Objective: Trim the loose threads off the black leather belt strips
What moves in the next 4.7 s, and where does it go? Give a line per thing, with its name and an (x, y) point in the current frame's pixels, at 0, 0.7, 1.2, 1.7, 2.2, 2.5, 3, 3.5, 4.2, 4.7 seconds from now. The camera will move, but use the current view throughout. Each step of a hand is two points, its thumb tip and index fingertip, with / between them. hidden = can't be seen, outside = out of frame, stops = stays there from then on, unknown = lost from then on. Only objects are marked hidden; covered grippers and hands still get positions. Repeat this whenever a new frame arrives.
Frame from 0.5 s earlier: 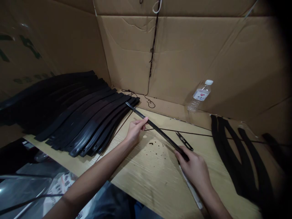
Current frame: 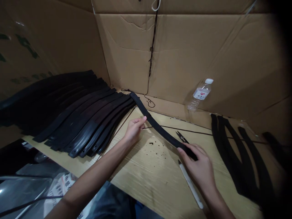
curved black strip: (159, 128) (159, 128) (160, 126) (161, 130) (163, 131) (163, 133) (162, 127) (162, 127) (165, 132) (166, 134)
long dark thread: (192, 131) (191, 135) (191, 126) (192, 139) (192, 131) (191, 134) (192, 130) (190, 126) (192, 128) (191, 132)
left hand: (149, 117)/(142, 126) (153, 119)/(149, 128) (152, 120)/(149, 127) (152, 119)/(152, 127) (152, 121)/(149, 128) (154, 121)/(150, 131) (154, 121)/(151, 129) (152, 120)/(149, 130) (154, 122)/(150, 130) (158, 125)/(153, 132)
right hand: (180, 148)/(181, 144) (179, 150)/(182, 150) (181, 149)/(181, 143) (182, 151)/(182, 150) (180, 150)/(182, 142) (181, 150)/(184, 144) (181, 149)/(184, 143) (183, 149)/(186, 143) (180, 149)/(184, 142) (182, 148)/(187, 150)

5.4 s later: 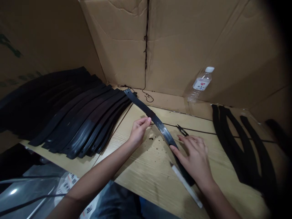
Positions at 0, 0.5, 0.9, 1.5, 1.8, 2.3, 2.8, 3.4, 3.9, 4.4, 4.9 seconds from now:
curved black strip: (161, 127) (157, 122) (158, 125) (158, 123) (156, 121) (156, 119) (155, 121) stops
slim white tube: (186, 186) (180, 189) (173, 184) (201, 166) (220, 153) stops
long dark thread: (192, 130) (195, 123) (195, 119) (197, 127) (197, 128) (198, 119) (199, 117) (196, 123) (198, 116) (197, 117) (195, 126)
left hand: (152, 118)/(153, 123) (151, 117)/(149, 123) (149, 116)/(146, 121) (149, 116)/(148, 120) (148, 115)/(146, 121) (147, 114)/(143, 121) (148, 113)/(144, 122) (148, 117)/(146, 120) (149, 115)/(144, 124) (147, 114)/(143, 122) (141, 112)/(140, 120)
right hand: (173, 146)/(177, 138) (168, 170)/(170, 158) (169, 190)/(167, 187) (191, 140)/(191, 137) (170, 151)/(169, 151) (173, 145)/(170, 141) (178, 141)/(177, 134) (179, 141)/(182, 142) (181, 143)/(178, 137) (180, 141)/(179, 134) (178, 145)/(177, 139)

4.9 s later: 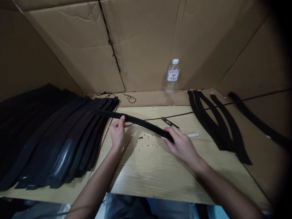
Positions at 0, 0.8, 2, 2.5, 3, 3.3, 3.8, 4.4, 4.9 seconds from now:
curved black strip: (139, 122) (140, 120) (140, 121) (131, 128) (127, 133) (128, 130) (138, 116) (140, 118) (138, 122)
long dark thread: (174, 116) hidden (173, 111) (173, 119) (181, 128) (180, 124) (173, 115) (173, 109) (174, 112)
right hand: (165, 137)/(162, 132) (166, 136)/(164, 130) (167, 132)/(170, 129) (164, 138)/(168, 148) (167, 140)/(168, 144) (169, 140)/(170, 141) (171, 133)/(174, 135) (166, 133)/(172, 130) (165, 133)/(172, 136)

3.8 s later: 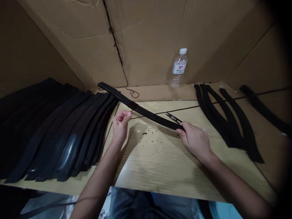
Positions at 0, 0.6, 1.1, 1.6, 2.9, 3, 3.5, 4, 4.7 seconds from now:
curved black strip: (142, 111) (145, 114) (142, 117) (141, 114) (131, 127) (131, 126) (133, 116) (142, 113) (142, 113)
long dark thread: (180, 109) (179, 103) (181, 107) (183, 114) (185, 119) (188, 122) (185, 118) (180, 102) (181, 102)
right hand: (177, 128)/(179, 130) (171, 128)/(177, 126) (170, 129)/(178, 132) (169, 131)/(172, 134) (164, 145)/(171, 152) (164, 144)/(169, 151) (167, 136)/(168, 139) (171, 130)/(175, 131) (172, 132)/(173, 130)

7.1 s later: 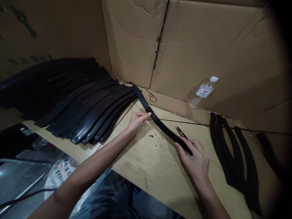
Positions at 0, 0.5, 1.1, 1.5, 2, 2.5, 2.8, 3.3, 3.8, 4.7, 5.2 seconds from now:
curved black strip: (159, 123) (160, 120) (160, 119) (160, 121) (159, 121) (159, 121) (159, 122) (157, 119) (159, 117) (160, 119) (159, 121)
long dark thread: (192, 123) (192, 124) (192, 118) (191, 121) (192, 124) (192, 123) (191, 125) (193, 123) (193, 117) (192, 120) (190, 122)
left hand: (152, 112)/(144, 121) (153, 112)/(147, 120) (151, 111)/(147, 118) (151, 110)/(146, 120) (152, 112)/(149, 118) (152, 112)/(146, 121) (154, 113)/(146, 122) (152, 111)/(152, 114) (152, 111)/(148, 117) (153, 112)/(147, 120) (152, 115)/(150, 117)
right hand: (178, 143)/(179, 137) (179, 144)/(180, 139) (176, 146)/(175, 141) (177, 145)/(177, 140) (179, 143)/(179, 137) (178, 143)/(182, 140) (178, 144)/(181, 142) (171, 146)/(175, 138) (172, 146)/(174, 147) (179, 142)/(178, 138) (178, 142)/(183, 141)

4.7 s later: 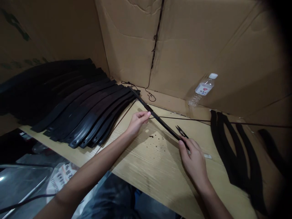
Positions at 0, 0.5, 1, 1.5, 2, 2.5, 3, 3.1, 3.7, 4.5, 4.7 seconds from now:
long dark thread: (192, 119) (190, 121) (192, 126) (193, 118) (193, 119) (193, 131) (193, 122) (192, 123) (193, 120) (192, 123) (192, 128)
left hand: (151, 112)/(146, 121) (151, 115)/(149, 118) (155, 116)/(153, 116) (153, 114)/(147, 120) stops
right hand: (180, 142)/(178, 137) (178, 142)/(183, 141) (179, 144)/(182, 145) (181, 143)/(182, 138) (180, 142)/(185, 139) (184, 144)/(186, 141) (180, 143)/(185, 139) (180, 142)/(185, 139) (181, 143)/(184, 139) (178, 144)/(182, 143) (180, 144)/(182, 145)

